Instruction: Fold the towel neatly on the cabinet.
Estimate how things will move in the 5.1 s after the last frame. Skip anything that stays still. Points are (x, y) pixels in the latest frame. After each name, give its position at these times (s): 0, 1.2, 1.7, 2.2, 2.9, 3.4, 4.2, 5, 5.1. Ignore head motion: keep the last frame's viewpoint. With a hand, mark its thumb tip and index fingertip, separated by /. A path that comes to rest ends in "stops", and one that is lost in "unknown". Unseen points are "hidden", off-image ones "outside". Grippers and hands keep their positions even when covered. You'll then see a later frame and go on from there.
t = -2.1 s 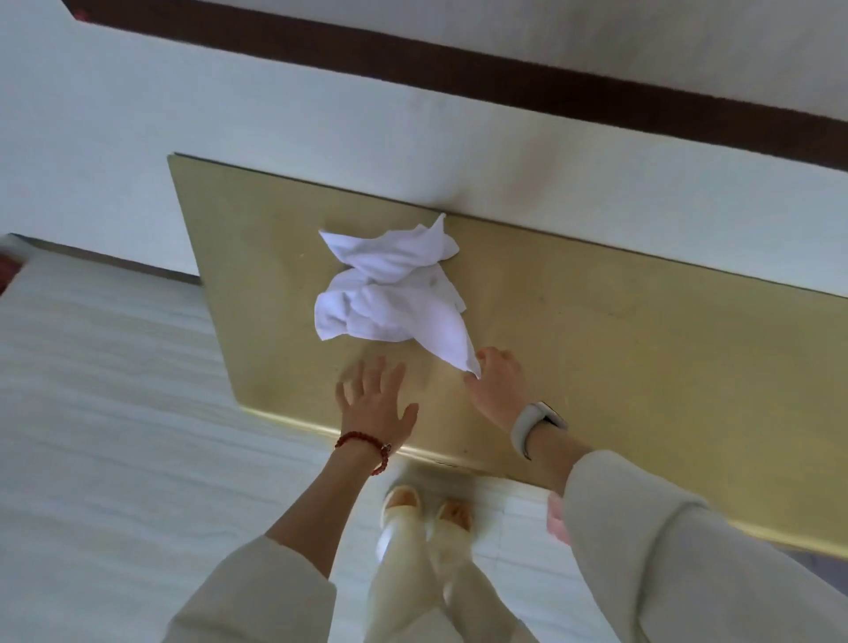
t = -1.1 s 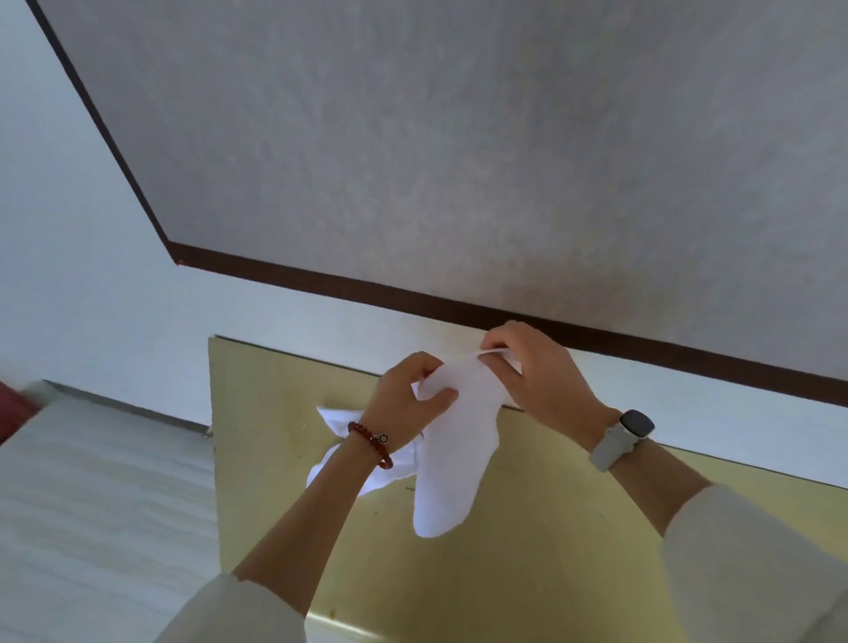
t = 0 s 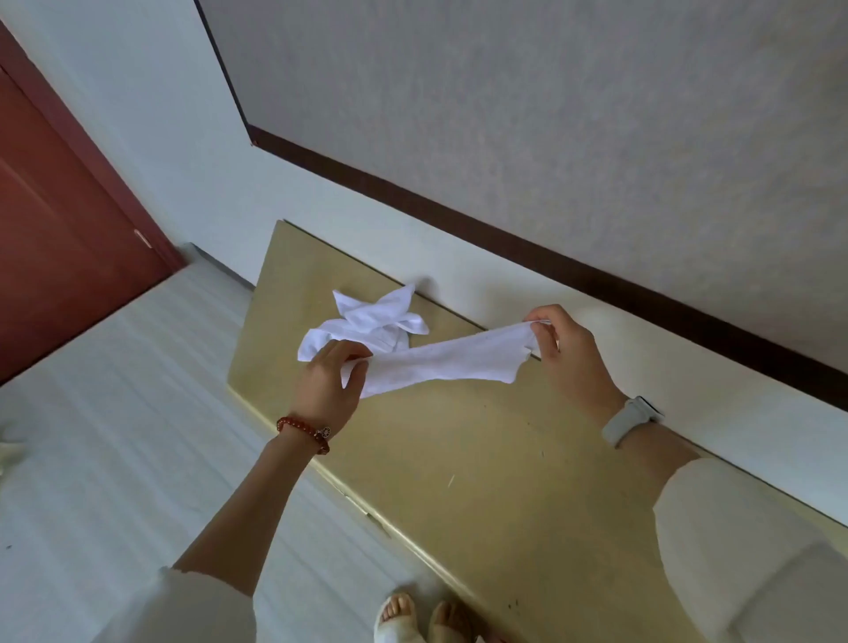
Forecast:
small white towel: (444, 361) (477, 488) (475, 488) (472, 486) (473, 485) (473, 482) (443, 454) (445, 448) (449, 457)
left hand: (363, 358)/(366, 357) (409, 445)/(412, 443) (412, 440)/(406, 435) (448, 489)/(449, 459) (444, 440)/(443, 449) (442, 438)/(445, 428) (429, 484)/(435, 480) (422, 508)/(428, 505) (420, 500)/(424, 502)
right hand: (538, 324)/(527, 320) (550, 453)/(541, 450) (551, 461)/(549, 446) (477, 482)/(473, 456) (477, 444)/(476, 452) (488, 447)/(480, 438) (498, 516)/(494, 517) (495, 502)/(485, 494) (496, 496)/(482, 488)

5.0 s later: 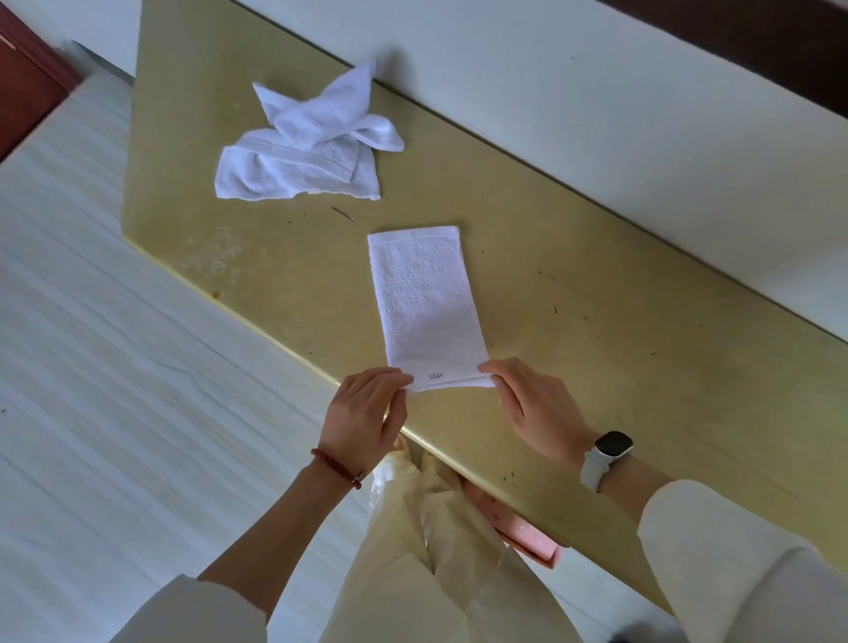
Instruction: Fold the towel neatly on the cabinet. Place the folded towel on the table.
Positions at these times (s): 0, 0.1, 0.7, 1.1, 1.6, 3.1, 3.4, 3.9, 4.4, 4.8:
small white towel: (428, 312) (433, 324) (439, 318) (431, 308) (430, 310) (432, 309) (428, 301) (422, 288) (80, 439) outside
left hand: (400, 386)/(408, 380) (395, 379)/(403, 377) (394, 287)/(404, 279) (380, 265)/(377, 265) (384, 263)/(381, 266) (417, 321)/(400, 292) (415, 327)/(390, 290) (384, 278)/(373, 272) outside outside
right hand: (493, 376)/(480, 366) (495, 371)/(478, 360) (487, 259)/(468, 272) (465, 249)/(458, 246) (463, 254)/(459, 257) (467, 286)/(472, 285) (460, 279)/(456, 276) (465, 264)/(462, 258) (112, 375)/(122, 356) outside

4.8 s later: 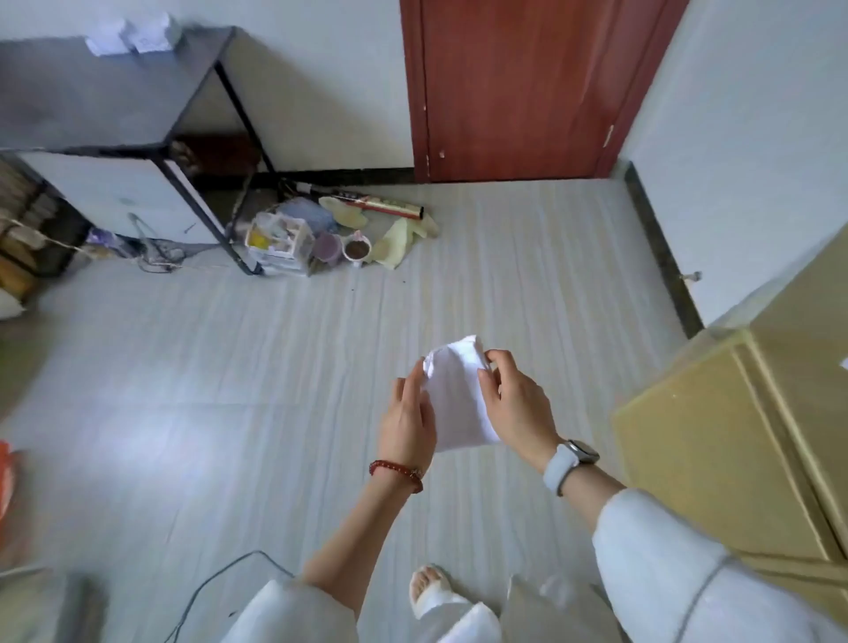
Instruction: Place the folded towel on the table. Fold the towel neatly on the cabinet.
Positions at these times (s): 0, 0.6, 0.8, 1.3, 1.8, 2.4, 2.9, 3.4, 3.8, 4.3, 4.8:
small white towel: (458, 395) (138, 223) (41, 173) outside (57, 41) (140, 11) (155, 25) stops
left hand: (420, 390)/(423, 353) (94, 226)/(99, 224) outside outside (40, 36)/(47, 38) (129, 5)/(135, 10) (143, 20)/(148, 25) (150, 29)/(152, 22) (144, 18)/(143, 8) outside (78, 28)/(96, 29)
right hand: (483, 362)/(485, 358) (164, 210)/(168, 206) (69, 158)/(76, 158) outside (78, 35)/(83, 43) (155, 2)/(159, 5) (172, 18)/(176, 18) (172, 27)/(180, 21) (153, 10)/(166, 5) outside (111, 45)/(119, 50)

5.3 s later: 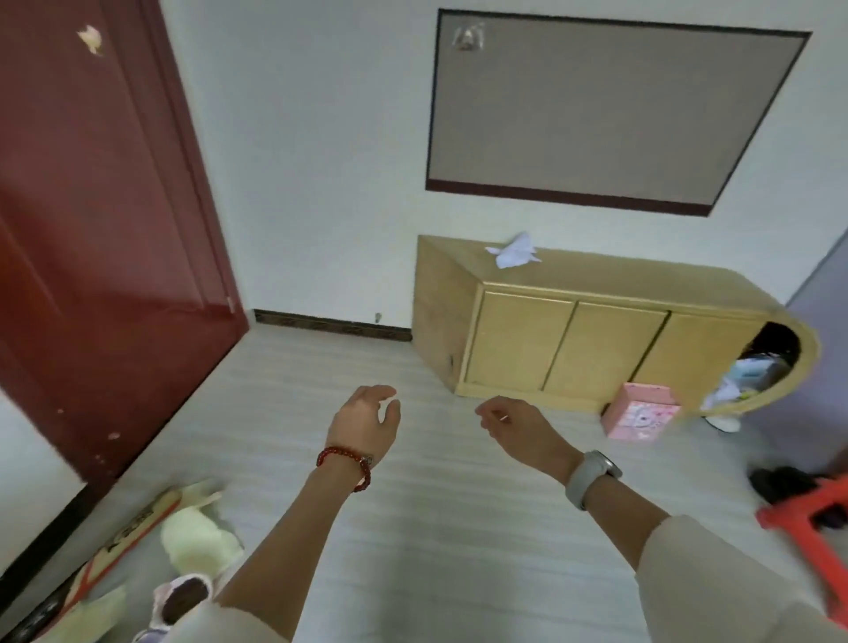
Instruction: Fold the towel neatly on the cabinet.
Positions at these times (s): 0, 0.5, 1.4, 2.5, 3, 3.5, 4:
small white towel: (513, 259) (513, 259) (513, 259) (524, 243) (563, 239) (569, 217) (590, 283)
left hand: (393, 398)/(393, 389) (558, 299)/(559, 299) (515, 265)/(506, 263) (515, 241)/(515, 243) (548, 226)/(545, 226) (554, 220)/(553, 218) (593, 287)/(590, 295)
right hand: (482, 411)/(474, 415) (618, 326)/(610, 329) (549, 257)/(544, 259) (525, 227)/(523, 232) (575, 222)/(572, 225) (585, 202)/(582, 204) (621, 277)/(616, 281)

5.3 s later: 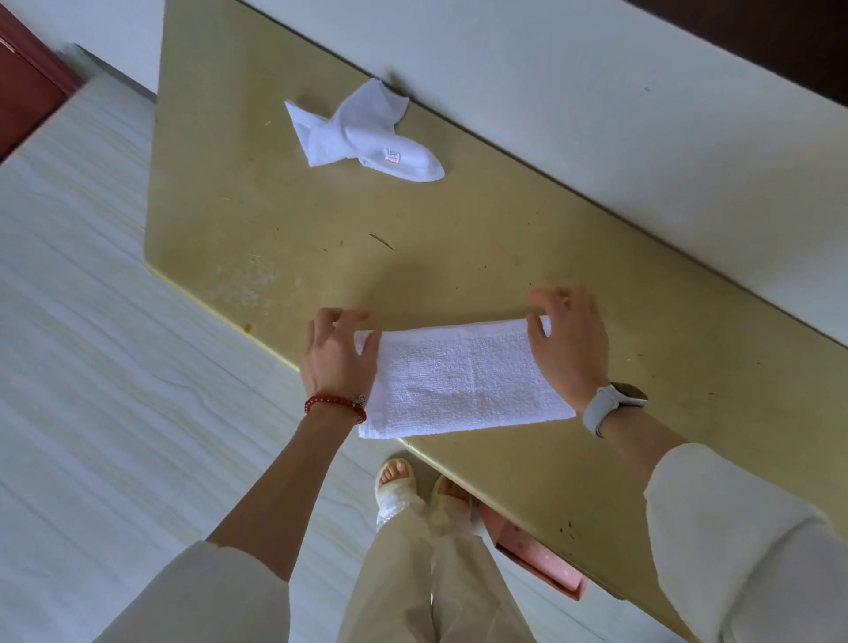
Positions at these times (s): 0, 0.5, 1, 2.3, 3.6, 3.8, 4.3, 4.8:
small white towel: (461, 377) (460, 377) (456, 376) (460, 369) (429, 388) (426, 391) (416, 367) (415, 356)
left hand: (375, 333)/(367, 319) (415, 330)/(416, 341) (409, 323)/(409, 318) (421, 376)/(412, 338) (428, 474)/(431, 468) (413, 437)/(414, 427) (358, 335)/(362, 346) (357, 318)/(354, 327)
right hand: (537, 313)/(533, 303) (479, 327)/(478, 333) (481, 317)/(477, 314) (526, 355)/(525, 325) (519, 460)/(511, 452) (495, 473)/(494, 441) (445, 330)/(457, 336) (436, 302)/(442, 311)

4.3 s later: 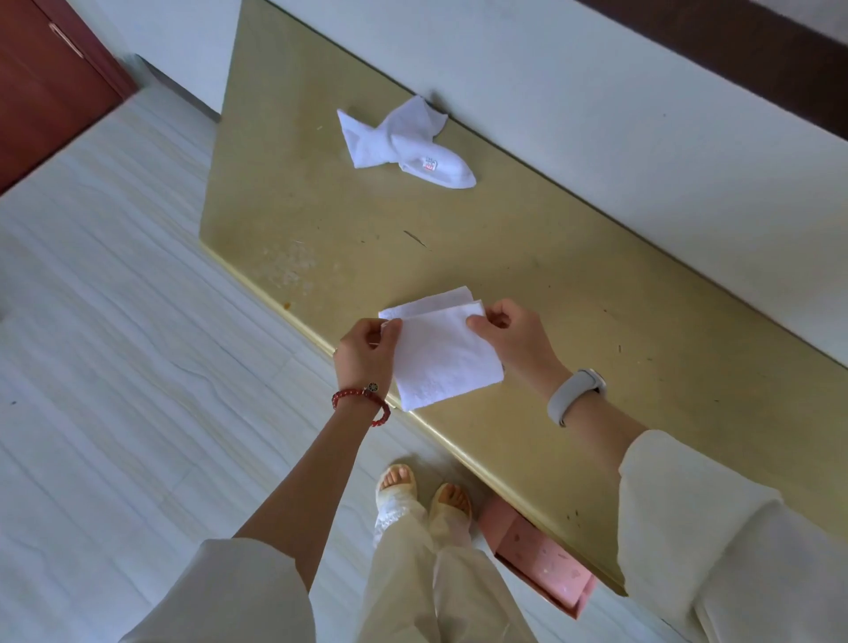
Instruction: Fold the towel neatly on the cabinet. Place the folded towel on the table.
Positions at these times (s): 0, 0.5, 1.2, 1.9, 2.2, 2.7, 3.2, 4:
small white towel: (441, 351) (439, 344) (429, 347) (439, 343) (437, 341) (402, 321) (160, 478) hidden
left hand: (391, 318)/(393, 328) (388, 305)/(383, 314) (412, 352)/(397, 323) (414, 348)/(395, 322) (413, 347)/(393, 325) (387, 344)/(342, 313) (99, 482)/(99, 502) unknown
right hand: (470, 319)/(481, 326) (462, 296)/(467, 305) (442, 330)/(436, 300) (477, 317)/(484, 320) (469, 320)/(466, 330) (448, 308)/(439, 302) (209, 424)/(198, 406) unknown

